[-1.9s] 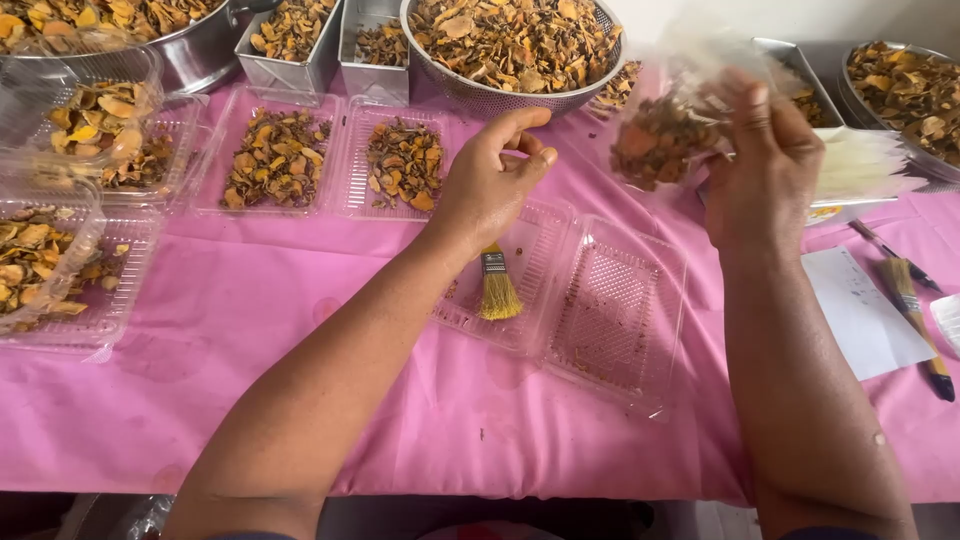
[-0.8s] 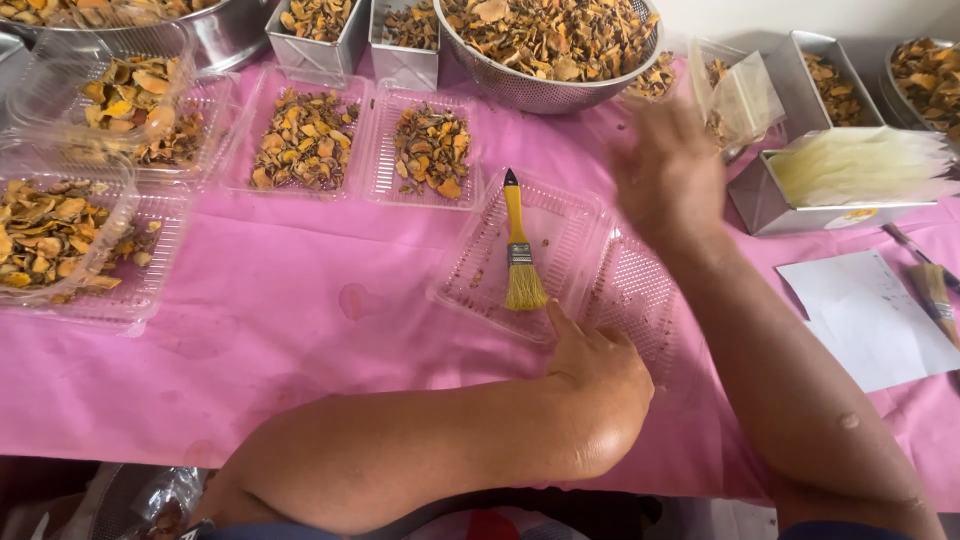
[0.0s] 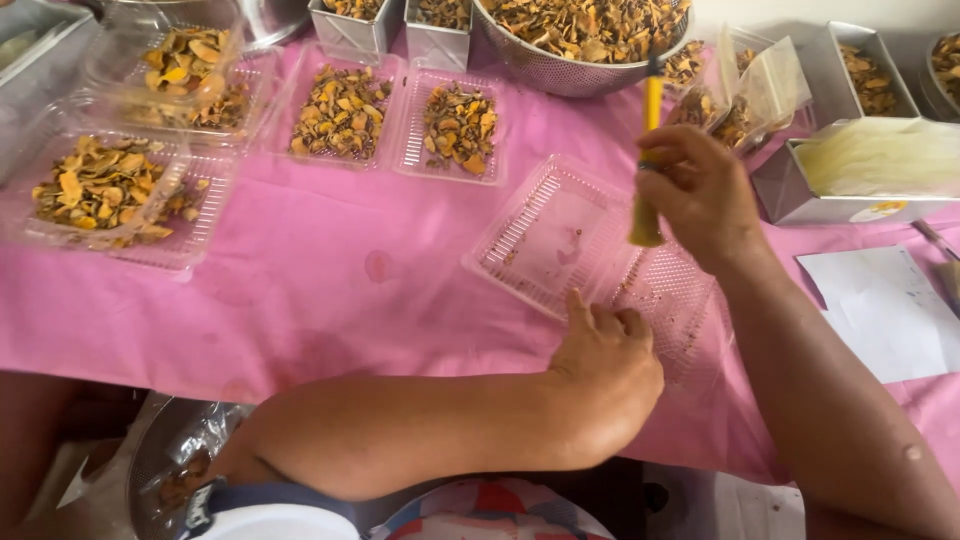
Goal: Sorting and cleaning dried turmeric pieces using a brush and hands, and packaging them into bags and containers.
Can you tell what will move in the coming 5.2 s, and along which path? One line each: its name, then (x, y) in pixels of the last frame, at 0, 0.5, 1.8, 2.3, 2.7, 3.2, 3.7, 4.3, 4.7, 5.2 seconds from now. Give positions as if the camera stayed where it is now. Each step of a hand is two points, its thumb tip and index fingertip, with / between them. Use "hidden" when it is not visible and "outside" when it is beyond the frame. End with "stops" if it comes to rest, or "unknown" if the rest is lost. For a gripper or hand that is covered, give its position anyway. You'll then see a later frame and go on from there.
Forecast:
yellow-handled brush: (650, 150) (746, 160) (705, 177) (694, 184) (669, 199) (650, 212) (633, 213) (492, 213) (660, 342) (829, 226)
empty clear clamshell container: (603, 267) (619, 270) (498, 302) (519, 290) (533, 163) outside outside (576, 12) hidden hidden
clear clamshell container with turmeric in both halves: (399, 118) (399, 118) (399, 118) (399, 118) (399, 118) (399, 118) (399, 118) (417, 139) (550, 245) (586, 277)
left hand: (622, 383)/(630, 354) (568, 331)/(628, 320) (460, 356)/(511, 365) (490, 388)/(526, 379) (528, 239)/(543, 231) (583, 15)/(597, 3) unknown
right hand: (641, 178)/(639, 152) (725, 180)/(726, 153) (685, 204)/(678, 177) (667, 222)/(671, 182) (672, 233)/(649, 210) (638, 245)/(624, 219) (630, 247)/(627, 206) (513, 219)/(487, 207) (658, 336)/(630, 319) (781, 229)/(731, 237)

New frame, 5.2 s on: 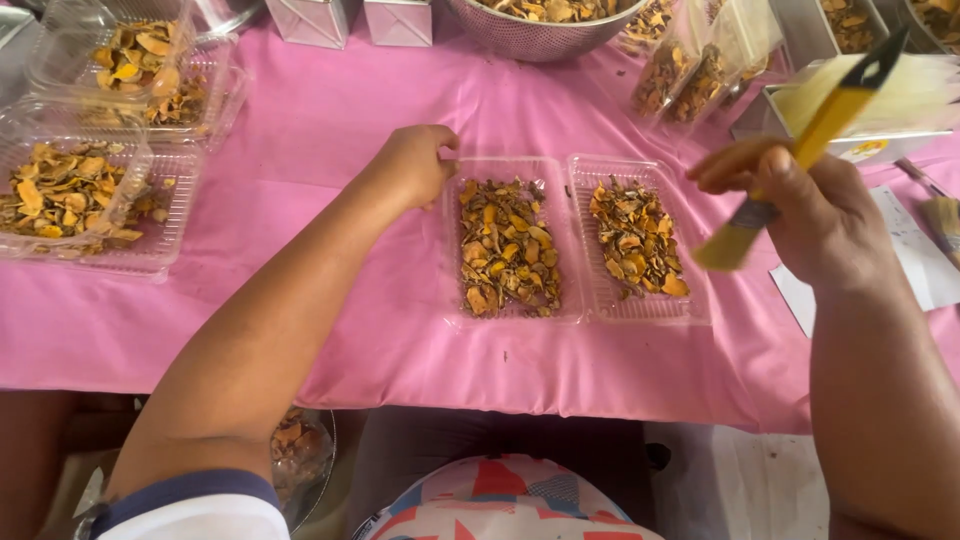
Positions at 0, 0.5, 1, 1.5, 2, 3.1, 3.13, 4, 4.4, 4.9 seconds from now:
yellow-handled brush: (798, 154) (596, 175) (591, 175) (643, 164) (732, 111) (694, 149) (692, 149) (706, 147) (711, 149) (680, 157)
clear clamshell container with turmeric in both halves: (573, 241) (585, 238) (586, 237) (583, 233) (570, 228) (560, 220) (559, 221) (552, 217) stops
left hand: (452, 161)/(460, 147) (476, 154)/(476, 147) (475, 150)/(475, 150) (471, 148)/(473, 146) (453, 155)/(462, 143) (445, 150)/(451, 138) stops
right hand: (755, 166)/(707, 182) (584, 198)/(582, 173) (585, 200)/(584, 179) (625, 188)/(622, 177) (690, 124)/(679, 125) (646, 167)/(639, 156) (647, 162)/(644, 152) (663, 163)/(667, 167) (658, 165)/(654, 171) (638, 166)/(635, 166)

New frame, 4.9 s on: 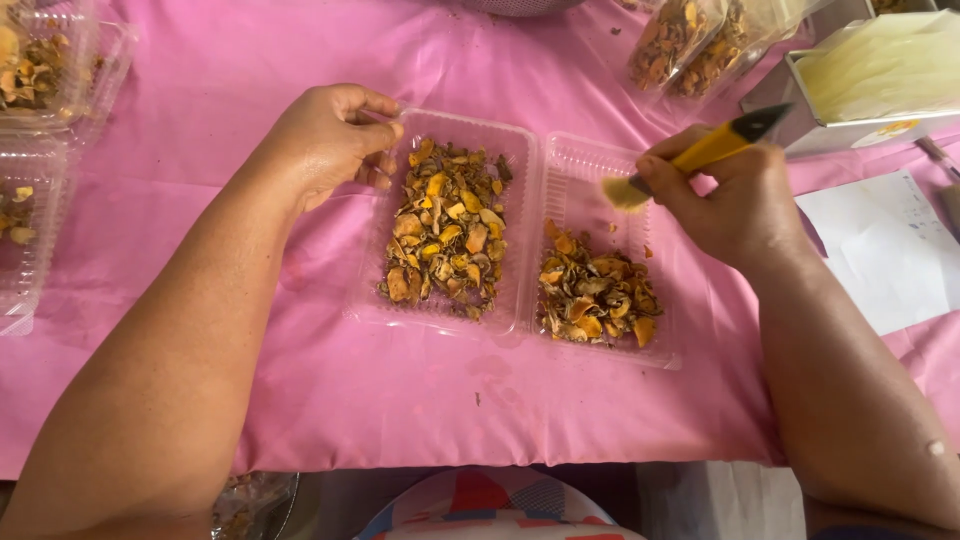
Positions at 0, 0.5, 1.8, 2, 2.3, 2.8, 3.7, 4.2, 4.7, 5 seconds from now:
yellow-handled brush: (694, 158) (687, 155) (764, 153) (784, 119) (774, 111) (792, 120) (838, 93) (801, 100) (750, 125) (746, 129)
small oval turmeric piece: hidden hidden hidden hidden hidden (603, 197) (600, 152) (588, 156) (576, 160) (576, 160)
left hand: (397, 138)/(402, 118) (411, 121)/(409, 77) (534, 299)/(553, 302) (574, 252)/(587, 251) (604, 249)/(590, 242) (601, 200)/(607, 182) (576, 152)/(596, 131) (563, 178)/(567, 185) (518, 224)/(535, 227) (519, 235)/(534, 238)
right hand: (643, 166)/(638, 166) (628, 167)/(628, 146) (685, 165)/(674, 175) (714, 119)/(703, 125) (714, 108)/(704, 120) (723, 112)/(715, 117) (803, 65)/(799, 84) (756, 73)/(733, 89) (694, 108)/(679, 112) (692, 113)/(674, 118)

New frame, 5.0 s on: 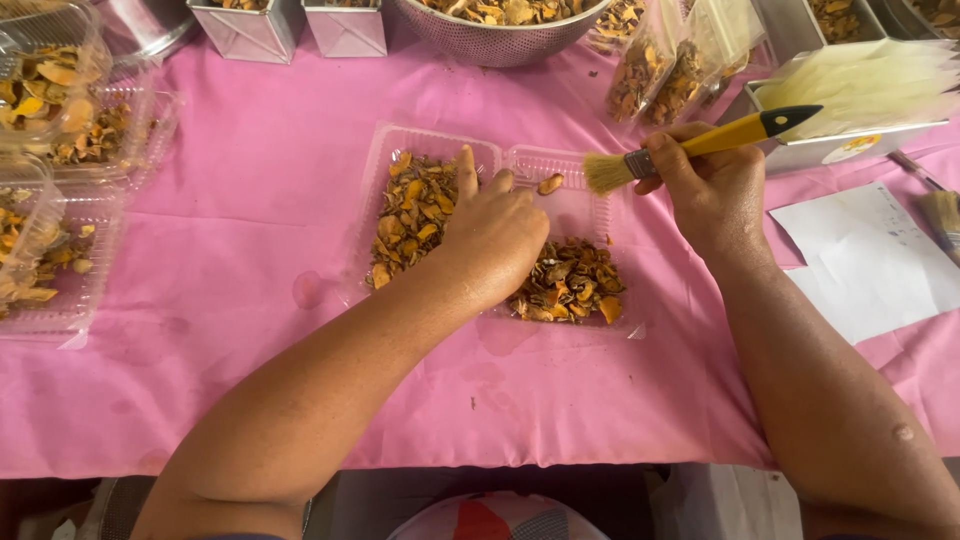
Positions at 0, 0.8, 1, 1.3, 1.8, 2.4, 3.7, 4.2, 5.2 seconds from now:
yellow-handled brush: (699, 145) (727, 157) (702, 142) (772, 106) (757, 114) (738, 124) (747, 128) (727, 135) (716, 141)
elongated orange turmeric piece: hidden (562, 181) (587, 179) (558, 174) (567, 183) (576, 193) stops
left hand: (507, 249)/(521, 252) (558, 182)/(560, 184) (578, 189)/(577, 186) (556, 185)/(541, 187) (549, 198)/(557, 192) (507, 234)/(525, 260) (556, 188)/(556, 194) (580, 289)/(593, 302) (598, 255)/(574, 283)
right hand: (651, 135)/(636, 140) (668, 148)/(656, 142) (687, 120)/(682, 136) (750, 82)/(737, 101) (718, 99)/(703, 122) (693, 109)/(685, 127) (697, 115)/(687, 122) (680, 124)/(670, 140) (670, 133)/(659, 149)

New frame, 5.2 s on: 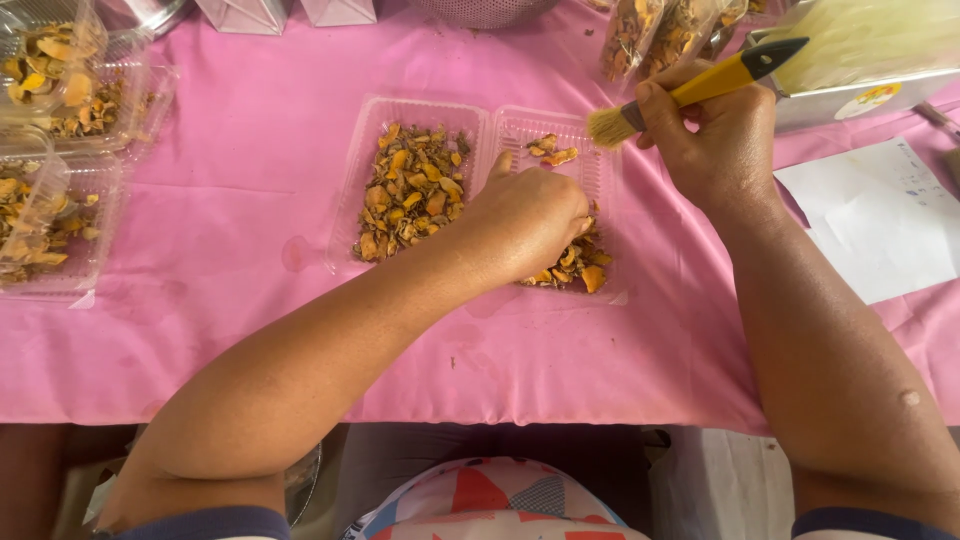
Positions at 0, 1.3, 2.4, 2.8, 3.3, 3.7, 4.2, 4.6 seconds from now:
yellow-handled brush: (694, 90) (683, 93) (739, 71) (742, 66) (737, 68) (748, 63) (715, 85) (755, 63)
left hand: (579, 217)/(554, 245) (548, 155)/(551, 151) (547, 115)/(533, 141) (555, 172)/(547, 197) (529, 206)/(560, 221) (586, 212)/(591, 217) (540, 132)/(540, 122) (534, 113)/(535, 131)
right hand: (646, 83)/(636, 102) (656, 71)/(648, 96) (697, 55)/(683, 76) (693, 53)/(679, 74) (692, 49)/(683, 81) (701, 44)/(690, 76) (663, 66)/(654, 87) (716, 40)/(714, 61)

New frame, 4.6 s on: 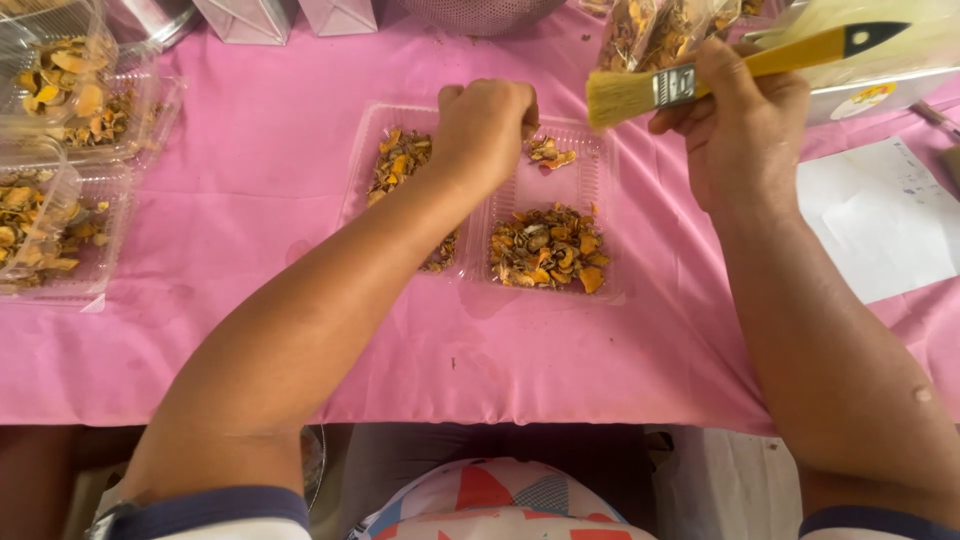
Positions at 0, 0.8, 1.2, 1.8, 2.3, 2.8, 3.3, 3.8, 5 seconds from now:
yellow-handled brush: (742, 69) (738, 72) (739, 70) (661, 124) (679, 105) (723, 81) (722, 80) (722, 80) (742, 89)
left hand: (530, 120)/(531, 137) (568, 291)/(574, 291) (562, 258)/(567, 269) (516, 161)/(520, 162) (535, 161)/(529, 163) (522, 167)/(516, 166) (524, 223)/(546, 238) (547, 231)/(571, 243) (543, 175)/(544, 149)
right hand: (704, 47)/(703, 68) (691, 52)/(686, 78) (693, 51)/(686, 80) (606, 121)/(596, 138) (638, 95)/(631, 110) (673, 66)/(670, 93) (671, 64)/(664, 94) (672, 64)/(670, 98) (676, 68)/(661, 85)

